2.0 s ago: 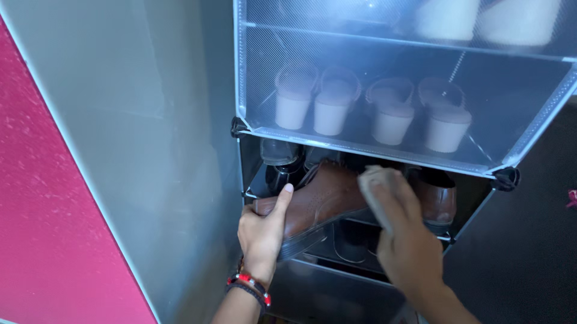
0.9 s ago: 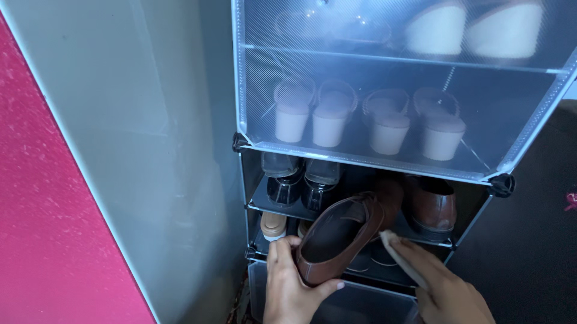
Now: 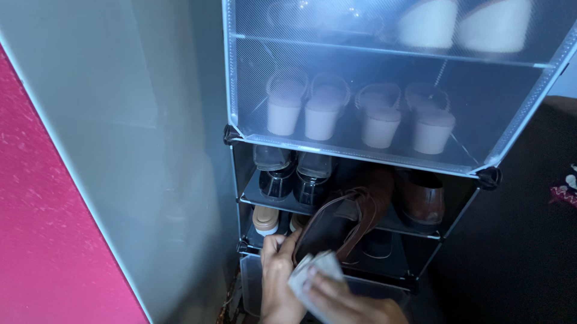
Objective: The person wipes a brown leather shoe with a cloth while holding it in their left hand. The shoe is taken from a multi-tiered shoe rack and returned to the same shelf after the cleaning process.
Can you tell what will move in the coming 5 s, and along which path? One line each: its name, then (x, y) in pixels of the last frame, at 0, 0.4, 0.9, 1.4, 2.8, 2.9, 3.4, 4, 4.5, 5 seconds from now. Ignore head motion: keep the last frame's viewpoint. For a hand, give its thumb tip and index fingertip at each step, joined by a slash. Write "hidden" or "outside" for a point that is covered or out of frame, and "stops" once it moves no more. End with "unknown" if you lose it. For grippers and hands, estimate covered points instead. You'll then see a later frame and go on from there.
brown leather shoe: (347, 221) (342, 234) (330, 232) (344, 221) (345, 223) (345, 223) (342, 226) stops
folded off-white cloth: (316, 279) (369, 203) (342, 209) (312, 260) (394, 198) (389, 201) (360, 198) (365, 197) (362, 202) (364, 207)
left hand: (316, 262)/(299, 225) (337, 288)/(303, 239) (334, 285)/(295, 242) (328, 274)/(283, 240) (324, 290)/(295, 227) (325, 290)/(298, 228) (320, 291)/(298, 228) stops
right hand: (327, 304)/(312, 283) (389, 239)/(366, 195) (347, 247)/(325, 204) (336, 284)/(296, 262) (405, 221)/(388, 183) (402, 225)/(387, 193) (381, 232)/(358, 196) (381, 220)/(358, 189) (380, 231)/(357, 200) (376, 237)/(358, 199)

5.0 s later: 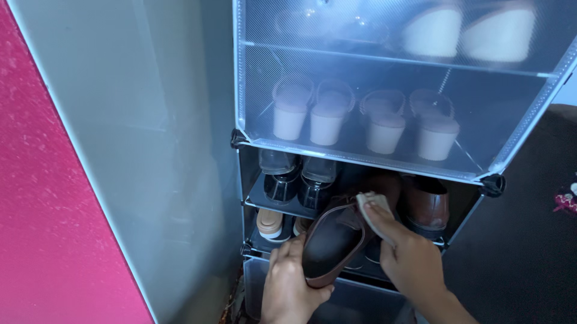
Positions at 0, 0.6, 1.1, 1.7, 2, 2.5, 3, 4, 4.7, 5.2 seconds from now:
brown leather shoe: (347, 229) (349, 229) (338, 218) (336, 225) (338, 211) (329, 214) (325, 208) stops
folded off-white cloth: (373, 211) (397, 213) (334, 219) (357, 204) (312, 230) (323, 214) (310, 222) (310, 239) (319, 237) (305, 252)
left hand: (327, 293)/(303, 234) (333, 286)/(310, 232) (323, 243)/(312, 232) (288, 203)/(298, 212) (280, 200)/(301, 212) (267, 202)/(286, 215) (265, 203)/(287, 217) (282, 207)/(280, 223) stops
right hand: (385, 241)/(367, 202) (407, 246)/(397, 205) (357, 272)/(327, 228) (371, 254)/(348, 197) (348, 276)/(311, 237) (358, 257)/(320, 220) (339, 266)/(300, 233) (326, 280)/(304, 249) (336, 277)/(307, 255) (340, 288)/(304, 255)

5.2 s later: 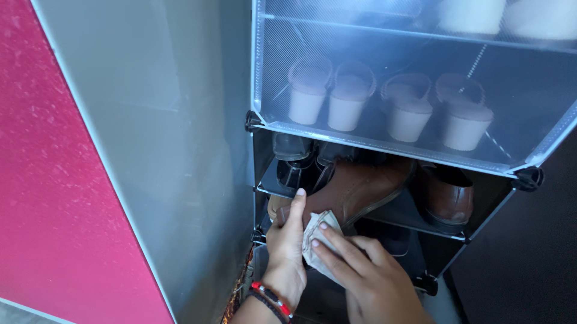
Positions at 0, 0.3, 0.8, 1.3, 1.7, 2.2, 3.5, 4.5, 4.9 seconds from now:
folded off-white cloth: (322, 239) (354, 215) (367, 205) (375, 201) (351, 216) (402, 199) (351, 209) (352, 202) (319, 222)
left hand: (300, 193)/(298, 207) (292, 192)/(286, 210) (294, 192)/(287, 213) (287, 188)/(287, 214) (314, 203)/(300, 205) (305, 202)/(289, 199) (309, 201)/(291, 202) (298, 193)/(293, 201) (300, 193)/(293, 203)
right hand: (358, 278)/(321, 243) (375, 257)/(343, 217) (383, 247)/(353, 209) (393, 242)/(368, 198) (371, 263)/(339, 216) (402, 246)/(396, 192) (375, 252)/(350, 207) (372, 252)/(347, 198) (349, 263)/(315, 222)

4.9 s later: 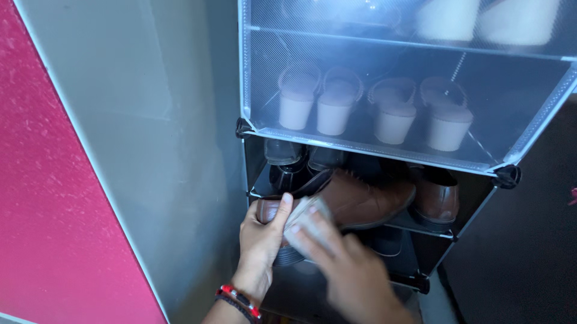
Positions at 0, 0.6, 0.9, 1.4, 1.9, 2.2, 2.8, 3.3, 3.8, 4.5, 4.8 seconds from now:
brown leather shoe: (335, 207) (335, 212) (331, 213) (332, 213) (334, 211) (328, 202) (317, 201) (321, 204) (330, 214) (327, 210) (331, 220)
folded off-white cloth: (308, 225) (367, 197) (333, 189) (364, 190) (387, 197) (331, 220) (368, 198) (391, 193) (412, 200) (355, 212) (402, 207)
left hand: (289, 196)/(284, 207) (301, 200)/(289, 204) (298, 202)/(288, 204) (304, 205)/(290, 206) (301, 200)/(288, 206) (286, 193)/(275, 205) (272, 192)/(266, 210) (274, 193)/(268, 206) (284, 199)/(274, 206) (280, 196)/(272, 201) (286, 199)/(278, 201)
right hand: (339, 264)/(304, 225) (373, 242)/(363, 183) (358, 235)/(342, 178) (372, 228)/(362, 166) (391, 239)/(380, 180) (362, 262)/(329, 221) (387, 238)/(361, 196) (396, 236)/(381, 182) (411, 237)/(410, 179) (383, 254)/(356, 208) (408, 245)/(400, 189)

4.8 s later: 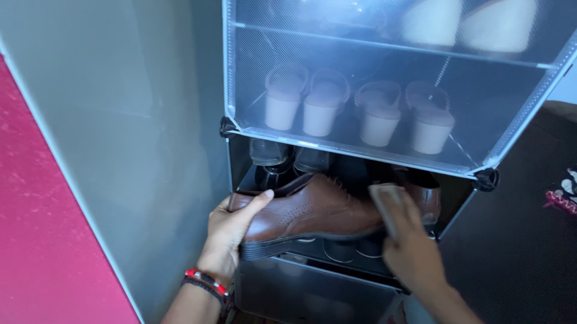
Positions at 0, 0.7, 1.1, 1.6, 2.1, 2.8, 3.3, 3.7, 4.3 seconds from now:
brown leather shoe: (314, 216) (318, 211) (315, 212) (317, 212) (311, 213) (310, 213) (323, 220) (332, 226) (326, 218)
folded off-white cloth: (384, 203) (372, 214) (370, 217) (374, 212) (383, 217) (381, 216) (371, 195) (383, 199) (381, 197)
left hand: (268, 195)/(261, 198) (297, 218)/(282, 187) (295, 211)/(275, 183) (300, 229)/(281, 195) (286, 200)/(263, 182) (292, 209)/(267, 187) (319, 258)/(300, 215) (326, 271)/(312, 227) (313, 252)/(295, 217)
right hand: (390, 241)/(382, 185) (375, 231)/(369, 200) (375, 244)/(366, 202) (384, 240)/(373, 195) (375, 247)/(388, 198) (376, 246)/(386, 194) (377, 242)/(368, 177) (376, 225)/(374, 177) (385, 227)/(377, 181)

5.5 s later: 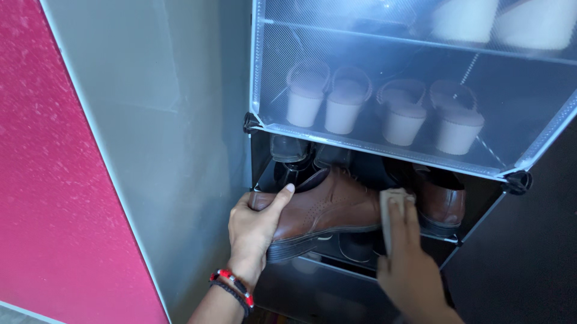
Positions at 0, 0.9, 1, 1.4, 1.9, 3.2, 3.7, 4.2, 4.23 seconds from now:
brown leather shoe: (326, 209) (321, 199) (319, 200) (321, 203) (329, 206) (341, 212) stops
folded off-white cloth: (391, 212) (334, 214) (337, 208) (357, 201) (376, 201) (385, 205) (383, 206) (385, 204) (390, 206)
left hand: (290, 189)/(275, 201) (289, 190)/(267, 200) (287, 188)/(269, 201) (295, 189)/(272, 201) (306, 193)/(274, 200) (326, 204)/(289, 194) (322, 200)/(288, 201) (317, 199)/(286, 199) (317, 199)/(286, 199)
right hand: (382, 260)/(399, 195) (344, 259)/(332, 211) (351, 254)/(334, 206) (359, 253)/(353, 196) (377, 241)/(384, 187) (391, 238)/(383, 181) (390, 240)/(385, 184) (394, 240)/(388, 184) (398, 239)/(393, 184)

